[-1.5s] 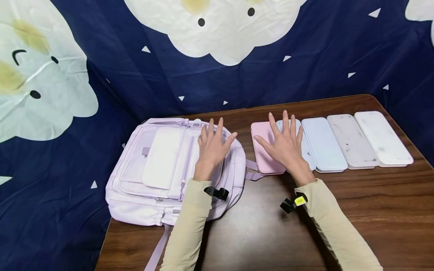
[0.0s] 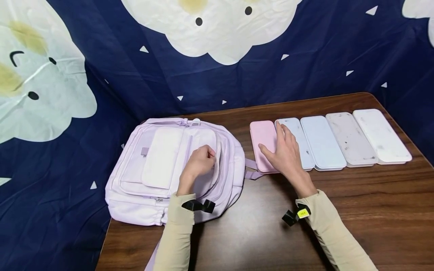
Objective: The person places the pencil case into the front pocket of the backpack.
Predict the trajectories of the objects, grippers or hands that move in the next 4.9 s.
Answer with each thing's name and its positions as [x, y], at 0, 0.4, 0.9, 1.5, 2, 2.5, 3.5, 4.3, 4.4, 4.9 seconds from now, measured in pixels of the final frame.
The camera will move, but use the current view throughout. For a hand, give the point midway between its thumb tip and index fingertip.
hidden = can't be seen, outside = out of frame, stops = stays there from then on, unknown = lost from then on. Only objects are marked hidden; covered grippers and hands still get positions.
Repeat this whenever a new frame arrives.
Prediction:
pink pencil case: [266, 147] [266, 147] [266, 147] [266, 146] [261, 146] [260, 144] [252, 132] [214, 153] [210, 153] [198, 151]
left hand: [207, 157] [199, 151] [181, 142] [153, 133] [144, 136] [138, 140] stops
right hand: [264, 134] [263, 138] [262, 147] [261, 151] [255, 159] [256, 159] [262, 141] [226, 160] [224, 160] [212, 154]

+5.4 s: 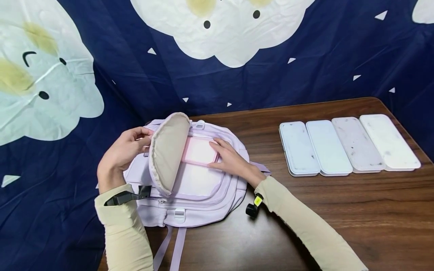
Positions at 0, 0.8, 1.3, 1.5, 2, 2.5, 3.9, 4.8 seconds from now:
right hand: [202, 154] [193, 153] [191, 151] [193, 150] [216, 141] [243, 135] [295, 155] [290, 165]

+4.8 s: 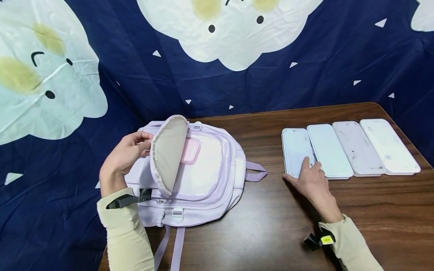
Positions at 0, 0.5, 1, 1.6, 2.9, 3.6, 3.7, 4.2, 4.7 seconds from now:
scuffed light blue pencil case: [300, 153] [295, 149] [292, 144] [286, 139] [253, 145] [219, 183] [216, 186] [207, 182] [203, 180]
right hand: [292, 168] [296, 164] [299, 157] [294, 151] [265, 159] [231, 190] [227, 193] [217, 188] [217, 188]

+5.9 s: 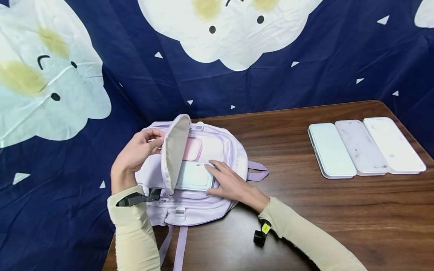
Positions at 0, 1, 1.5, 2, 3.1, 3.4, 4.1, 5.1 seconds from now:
right hand: [199, 179] [194, 175] [192, 172] [196, 167] [218, 153] [226, 149] [248, 143] [287, 140]

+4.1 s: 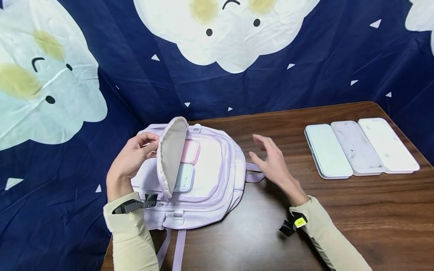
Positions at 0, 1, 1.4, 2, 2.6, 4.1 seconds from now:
right hand: [246, 145] [285, 141] [301, 142] [320, 151] [333, 162] [330, 164]

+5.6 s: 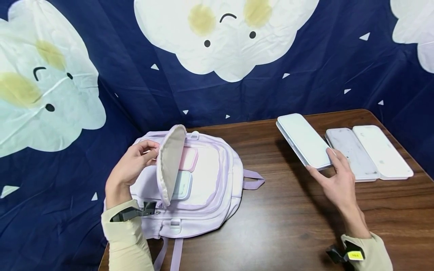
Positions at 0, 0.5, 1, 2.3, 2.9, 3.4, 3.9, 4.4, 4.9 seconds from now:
plain light blue pencil case: [305, 142] [289, 138] [268, 141] [213, 163] [208, 159] [200, 157] [192, 155] stops
left hand: [154, 150] [155, 150] [155, 149] [159, 149] [164, 147] [168, 146] stops
right hand: [314, 159] [301, 155] [281, 155] [226, 170] [227, 162] [217, 159] [202, 155] [195, 154] [205, 160]

